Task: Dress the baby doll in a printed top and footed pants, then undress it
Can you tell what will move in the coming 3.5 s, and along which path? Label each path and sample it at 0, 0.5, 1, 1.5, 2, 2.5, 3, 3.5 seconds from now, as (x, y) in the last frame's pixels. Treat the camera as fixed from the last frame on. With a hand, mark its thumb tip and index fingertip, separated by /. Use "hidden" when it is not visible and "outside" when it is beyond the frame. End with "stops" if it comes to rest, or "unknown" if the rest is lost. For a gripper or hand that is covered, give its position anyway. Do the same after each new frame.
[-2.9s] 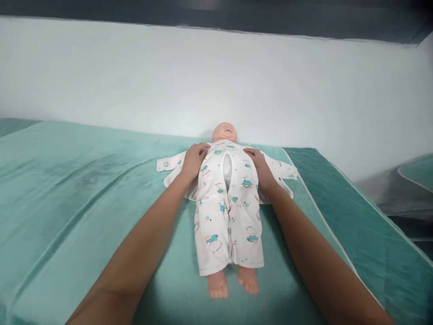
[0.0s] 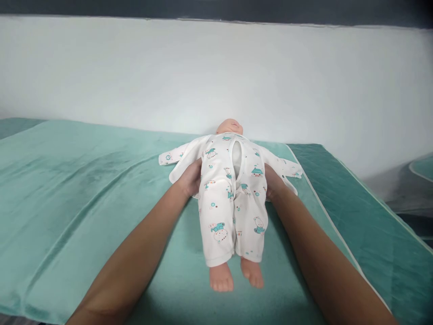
left hand: (213, 159)/(220, 158) (210, 164)/(217, 159) (212, 166)/(217, 160) (214, 161)/(219, 157) (214, 156)/(219, 158) (213, 160)/(216, 160) (210, 159)/(213, 157) (205, 154)/(207, 151)
right hand: (246, 163)/(241, 159) (245, 166)/(243, 164) (250, 162)/(249, 163) (249, 165)/(248, 167) (252, 163)/(251, 166) (251, 163)/(248, 165) (253, 162)/(250, 159) (256, 158)/(254, 155)

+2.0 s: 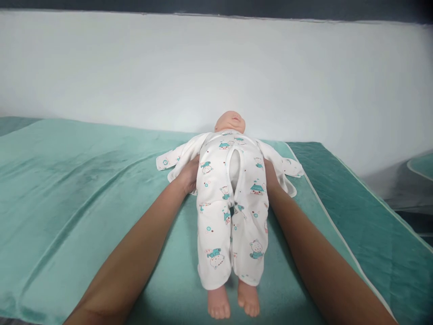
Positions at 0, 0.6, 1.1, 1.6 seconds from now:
left hand: (212, 156)/(218, 157) (212, 159)/(215, 160) (209, 159)/(212, 156) (204, 153)/(205, 151)
right hand: (251, 163)/(250, 166) (250, 163)/(248, 164) (252, 162)/(249, 159) (255, 158)/(253, 154)

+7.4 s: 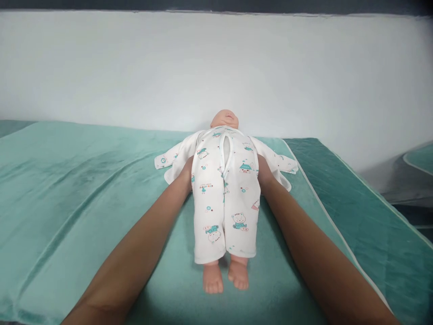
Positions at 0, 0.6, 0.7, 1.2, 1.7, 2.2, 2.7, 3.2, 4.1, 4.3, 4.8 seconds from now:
baby doll: (226, 158) (224, 170) (224, 170) (224, 170) (224, 170) (224, 170) (224, 170) (224, 170) (223, 168) (224, 164) (222, 161)
white printed baby pants: (225, 188) (225, 190) (225, 193) (223, 195) (223, 198) (223, 195) (224, 199) (223, 196) (224, 196) (224, 192) (220, 190)
left hand: (205, 155)/(209, 163) (198, 178)/(200, 170) (194, 189)/(196, 183) (191, 202)/(191, 208) (188, 200)/(190, 209) (191, 202)/(197, 200) (192, 203)/(199, 202) (192, 202)/(199, 201) (203, 194)/(208, 185) (206, 191)/(208, 183) (209, 190)/(210, 188)

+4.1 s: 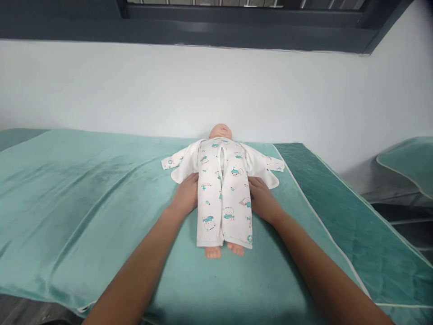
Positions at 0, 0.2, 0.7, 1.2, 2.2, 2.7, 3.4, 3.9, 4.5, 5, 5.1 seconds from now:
white printed baby pants: (223, 191) (223, 188) (220, 186) (222, 189) (221, 192) (219, 213) stops
white printed baby top: (190, 159) (190, 159) (190, 159) (190, 159) (190, 159) (190, 162) (218, 154) (218, 161) stops
left hand: (205, 188)/(209, 181) (208, 186)/(209, 180) (210, 185)/(211, 184) (198, 186)/(198, 193) (192, 182)/(198, 185) (178, 175)/(172, 175) (217, 171)/(215, 176) (212, 139)/(219, 137) (218, 135)/(217, 136) stops
right hand: (245, 193)/(238, 188) (238, 192)/(234, 189) (228, 193)/(223, 186) (235, 196)/(227, 191) (247, 188)/(243, 192) (266, 167)/(270, 171) (235, 172)/(242, 184) (221, 137)/(228, 142) (223, 133)/(222, 137) stops

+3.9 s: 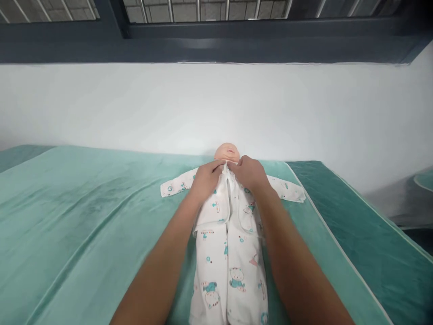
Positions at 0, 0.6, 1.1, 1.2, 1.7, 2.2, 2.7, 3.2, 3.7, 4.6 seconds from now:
left hand: (220, 166)/(228, 164) (226, 159)/(226, 162) (229, 161)/(228, 161) (228, 161)/(227, 161) (232, 162)/(226, 160) (229, 164)/(227, 163) (226, 167)/(227, 169) (227, 182)/(227, 182) (230, 175)/(228, 177) (231, 179)/(227, 181)
right hand: (231, 163)/(239, 169) (233, 159)/(232, 162) (231, 160)/(229, 162) (230, 161)/(229, 163) (227, 169)/(228, 164) (227, 171)/(228, 161) (235, 168)/(234, 169) (235, 184)/(237, 188) (234, 177)/(235, 180) (229, 185)/(230, 181)

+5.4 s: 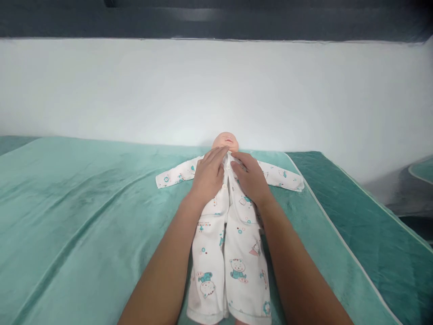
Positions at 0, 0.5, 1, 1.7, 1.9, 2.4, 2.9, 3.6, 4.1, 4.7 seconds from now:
left hand: (220, 166)/(231, 150) (220, 166)/(228, 152) (220, 166)/(235, 161) (223, 179)/(230, 176) (227, 189)/(227, 191) (233, 184)/(229, 184) (232, 184)/(231, 185) (234, 189)/(231, 189) (226, 192)/(231, 188) (230, 195)/(229, 194)
right hand: (234, 163)/(228, 156) (231, 163)/(225, 160) (233, 163)/(224, 157) (229, 191)/(240, 197) (235, 193)/(242, 201) (235, 181)/(237, 189) (236, 178)/(237, 191) (235, 179)/(237, 186) stops

